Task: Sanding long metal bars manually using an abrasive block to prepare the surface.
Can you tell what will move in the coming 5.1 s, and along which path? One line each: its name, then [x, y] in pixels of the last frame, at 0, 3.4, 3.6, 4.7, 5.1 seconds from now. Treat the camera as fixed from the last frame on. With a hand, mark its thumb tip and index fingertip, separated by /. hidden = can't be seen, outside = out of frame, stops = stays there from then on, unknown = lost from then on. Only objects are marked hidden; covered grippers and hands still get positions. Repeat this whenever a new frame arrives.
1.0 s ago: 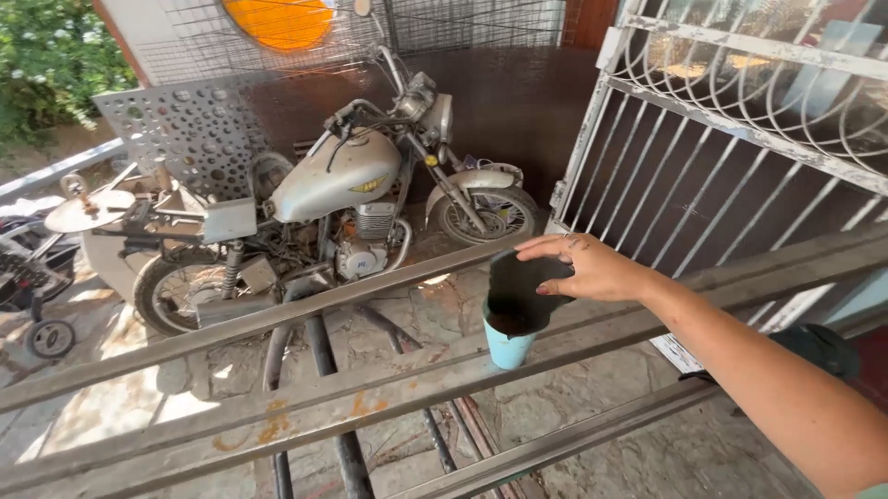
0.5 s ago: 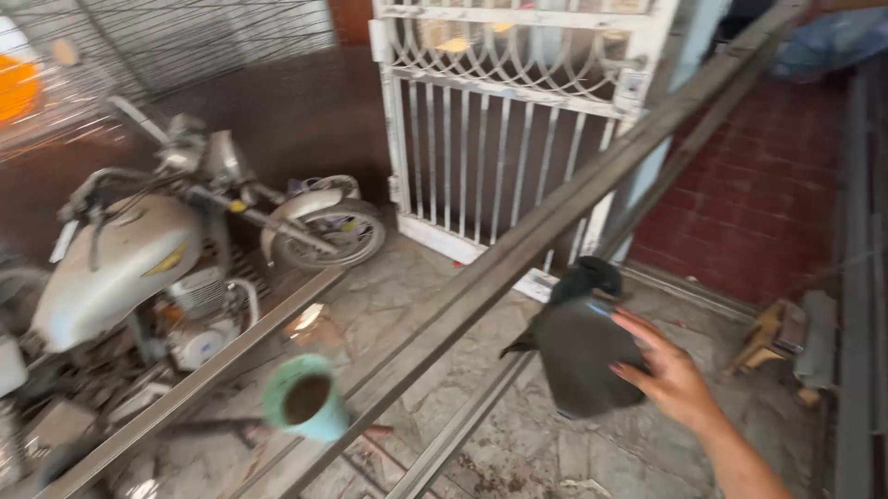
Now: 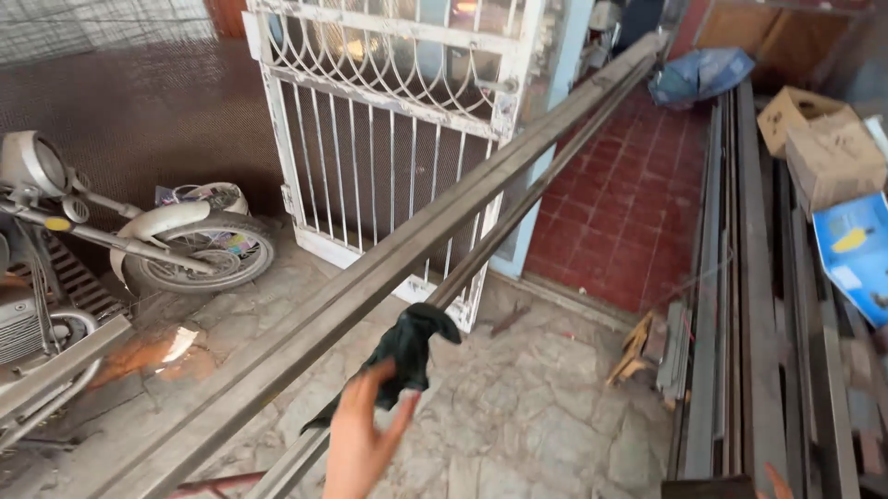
dark abrasive sanding pad: hidden [559, 163] [550, 175] [572, 141] [547, 180]
dark green rag: [400, 358] hidden [487, 265] stops
right hand: [738, 465]/[752, 439] [545, 179]/[539, 155] [540, 189]/[528, 170] [558, 166]/[560, 135] [539, 215]/[537, 171]

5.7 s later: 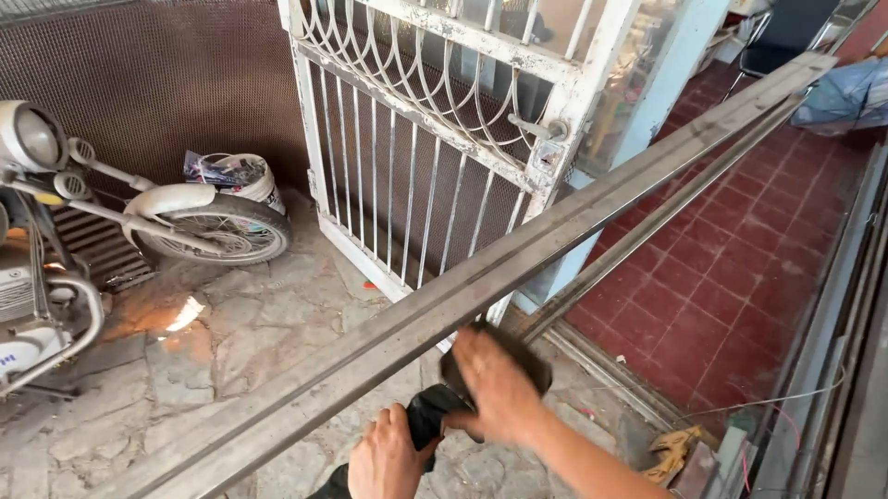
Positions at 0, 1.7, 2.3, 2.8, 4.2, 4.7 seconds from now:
dark abrasive sanding pad: [497, 371] [577, 305] [548, 333] [549, 329] [534, 320] [552, 323]
right hand: [434, 427]/[453, 342] [532, 368]/[553, 289] [526, 396]/[511, 312] [527, 389]/[524, 310] [484, 379]/[509, 297] [513, 388]/[527, 309]

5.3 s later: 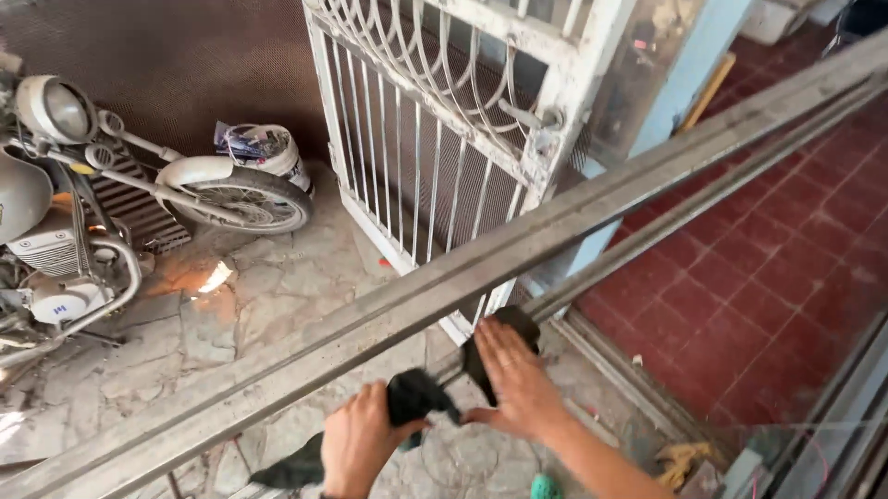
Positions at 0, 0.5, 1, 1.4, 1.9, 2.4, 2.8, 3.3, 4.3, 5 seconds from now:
dark abrasive sanding pad: [499, 347] [549, 310] [488, 347] [478, 360] [487, 359] [492, 322] [493, 326] [511, 334] [585, 269] [581, 286]
dark green rag: [391, 410] [403, 407] [406, 405] [402, 407] [398, 406] [401, 404] [414, 399] [419, 396] [411, 401] [405, 404]
left hand: [430, 426]/[383, 403] [442, 412]/[395, 398] [441, 414]/[396, 394] [439, 415]/[395, 398] [435, 415]/[396, 396] [431, 420]/[396, 398] [434, 418]/[396, 398] [439, 415]/[398, 393] [435, 411]/[396, 394] [439, 408]/[399, 393]
right hand: [462, 424]/[477, 330] [495, 371]/[521, 284] [438, 435]/[452, 333] [421, 444]/[434, 340] [436, 416]/[474, 333] [443, 345]/[491, 293] [452, 363]/[487, 291] [470, 393]/[493, 315] [544, 326]/[564, 251] [545, 301]/[552, 267]

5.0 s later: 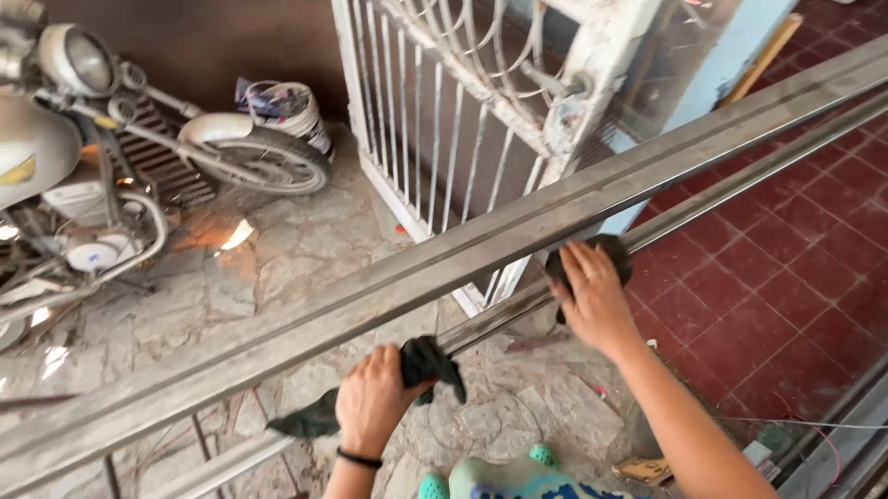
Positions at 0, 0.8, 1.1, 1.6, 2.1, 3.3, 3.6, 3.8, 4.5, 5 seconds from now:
dark abrasive sanding pad: [590, 270] [501, 314] [475, 339] [515, 308] [484, 336] [514, 322] [451, 346] [500, 327] [526, 314] [511, 314]
left hand: [435, 383]/[394, 366] [426, 389]/[392, 366] [424, 387]/[393, 369] [424, 389]/[392, 366] [425, 390]/[391, 370] [428, 388]/[393, 366] [422, 387]/[389, 369] [422, 389]/[389, 370] [418, 393]/[385, 371] [426, 394]/[394, 374]
right hand: [550, 284]/[561, 248] [443, 354]/[477, 291] [421, 394]/[457, 317] [447, 343]/[491, 282] [425, 402]/[454, 309] [458, 395]/[482, 301] [394, 434]/[419, 338] [438, 387]/[470, 307] [460, 355]/[497, 288] [442, 376]/[482, 296]

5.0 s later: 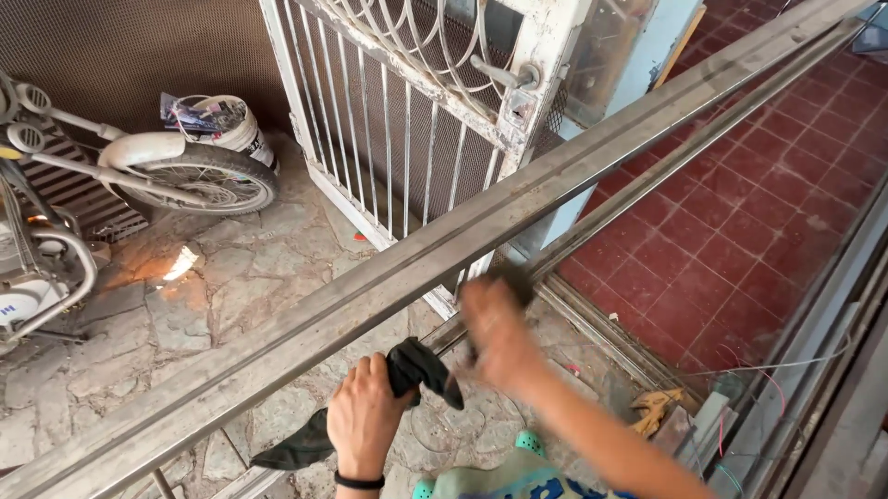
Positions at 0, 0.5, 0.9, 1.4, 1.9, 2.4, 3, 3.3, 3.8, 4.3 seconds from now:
dark abrasive sanding pad: [495, 298] [499, 316] [507, 302] [540, 280] [514, 293] [652, 188] [645, 191] [642, 195] [535, 268] [368, 385]
dark green rag: [391, 383] [391, 381] [390, 385] [387, 382] [385, 387] [386, 387] [573, 248] [439, 339] [367, 394] [238, 486]
left hand: [417, 393]/[382, 377] [415, 391]/[381, 378] [414, 394]/[377, 383] [409, 390]/[372, 379] [414, 394]/[377, 381] [414, 388]/[376, 375] [562, 254]/[557, 229] [460, 355]/[437, 323] [390, 403]/[360, 393] [276, 481]/[224, 479]
right hand: [435, 369]/[463, 284] [476, 408]/[465, 315] [477, 395]/[462, 304] [507, 367]/[513, 270] [482, 383]/[473, 286] [615, 213]/[628, 173] [613, 216]/[622, 177] [612, 201]/[621, 168] [515, 282]/[522, 242] [338, 471]/[328, 396]

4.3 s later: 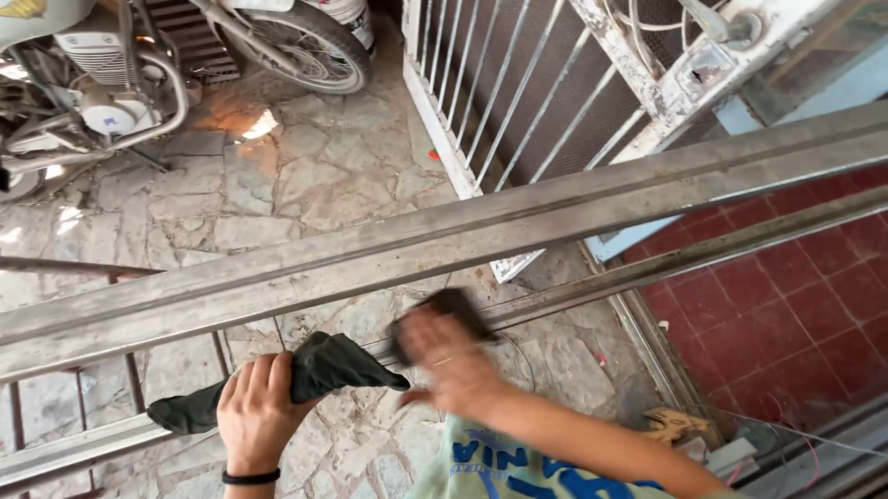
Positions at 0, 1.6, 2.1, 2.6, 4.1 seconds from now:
dark abrasive sanding pad: [443, 327] [415, 375] [608, 315] [796, 256] outside
dark green rag: [298, 377] [291, 392] [283, 396] [570, 301] [620, 287]
left hand: [334, 387]/[287, 365] [332, 399]/[287, 381] [327, 397]/[273, 373] [599, 294]/[580, 282] [625, 299]/[613, 287]
right hand: [394, 400]/[398, 321] [379, 460]/[380, 370] unknown

